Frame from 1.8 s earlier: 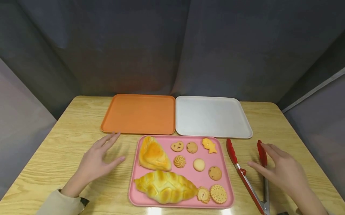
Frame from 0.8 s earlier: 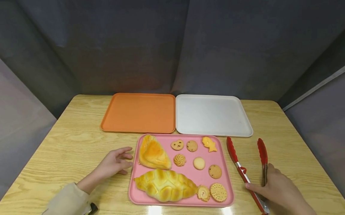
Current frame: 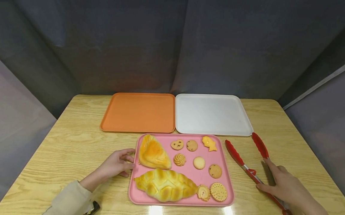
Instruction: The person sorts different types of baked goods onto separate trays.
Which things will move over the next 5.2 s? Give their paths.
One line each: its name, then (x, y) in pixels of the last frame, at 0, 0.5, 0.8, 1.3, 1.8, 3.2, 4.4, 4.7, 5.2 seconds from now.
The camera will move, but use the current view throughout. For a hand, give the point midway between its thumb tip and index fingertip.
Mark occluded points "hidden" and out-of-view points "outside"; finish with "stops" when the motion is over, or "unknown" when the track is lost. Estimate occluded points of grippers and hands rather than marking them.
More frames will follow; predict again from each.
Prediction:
red and steel tongs: (261, 171) (263, 171) (265, 167) (266, 165) (261, 162) (217, 152) (192, 152) (194, 151) (187, 154)
right hand: (263, 168) (266, 167) (273, 168) (274, 167) (264, 165) (220, 154) (196, 153) (198, 152) (191, 154)

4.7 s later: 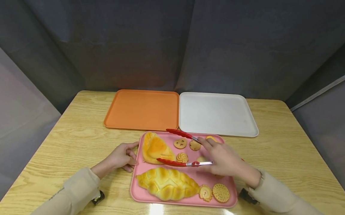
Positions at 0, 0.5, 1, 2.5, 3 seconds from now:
red and steel tongs: (197, 150) (190, 153) (184, 153) (183, 142) (180, 131)
triangular pastry: (157, 150) (157, 150) (157, 149) (157, 135) (154, 126)
right hand: (201, 152) (193, 154) (188, 154) (189, 143) (184, 133)

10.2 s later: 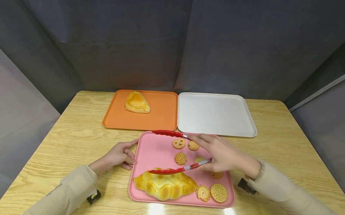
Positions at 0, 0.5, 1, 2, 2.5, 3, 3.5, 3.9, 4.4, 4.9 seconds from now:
red and steel tongs: (188, 152) (194, 160) (200, 170) (197, 174) (194, 175) (190, 176) (190, 174) (192, 171) (194, 163) (194, 155)
long golden croissant bread: (165, 184) (165, 184) (165, 184) (165, 181) (165, 178) (165, 177) (165, 174) (166, 169) (168, 160) (169, 150)
right hand: (196, 151) (201, 160) (206, 170) (202, 175) (201, 175) (196, 176) (197, 175) (199, 172) (201, 164) (202, 156)

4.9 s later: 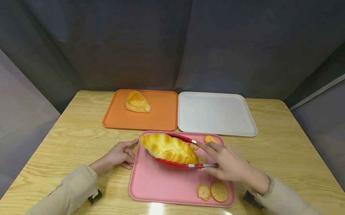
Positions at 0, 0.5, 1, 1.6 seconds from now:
red and steel tongs: (195, 154) (194, 145) (191, 134) (187, 122)
long golden croissant bread: (169, 149) (170, 137) (169, 125) (167, 112)
right hand: (203, 155) (201, 146) (198, 136) (194, 124)

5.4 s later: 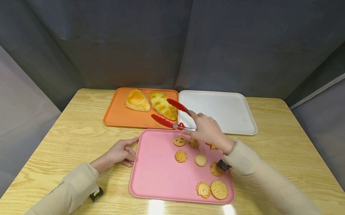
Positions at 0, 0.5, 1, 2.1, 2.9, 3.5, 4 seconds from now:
red and steel tongs: (184, 121) (190, 129) (200, 135) (217, 153) (216, 162) (213, 161) (214, 159)
right hand: (189, 121) (196, 129) (206, 135) (221, 153) (222, 163) (219, 162) (220, 161)

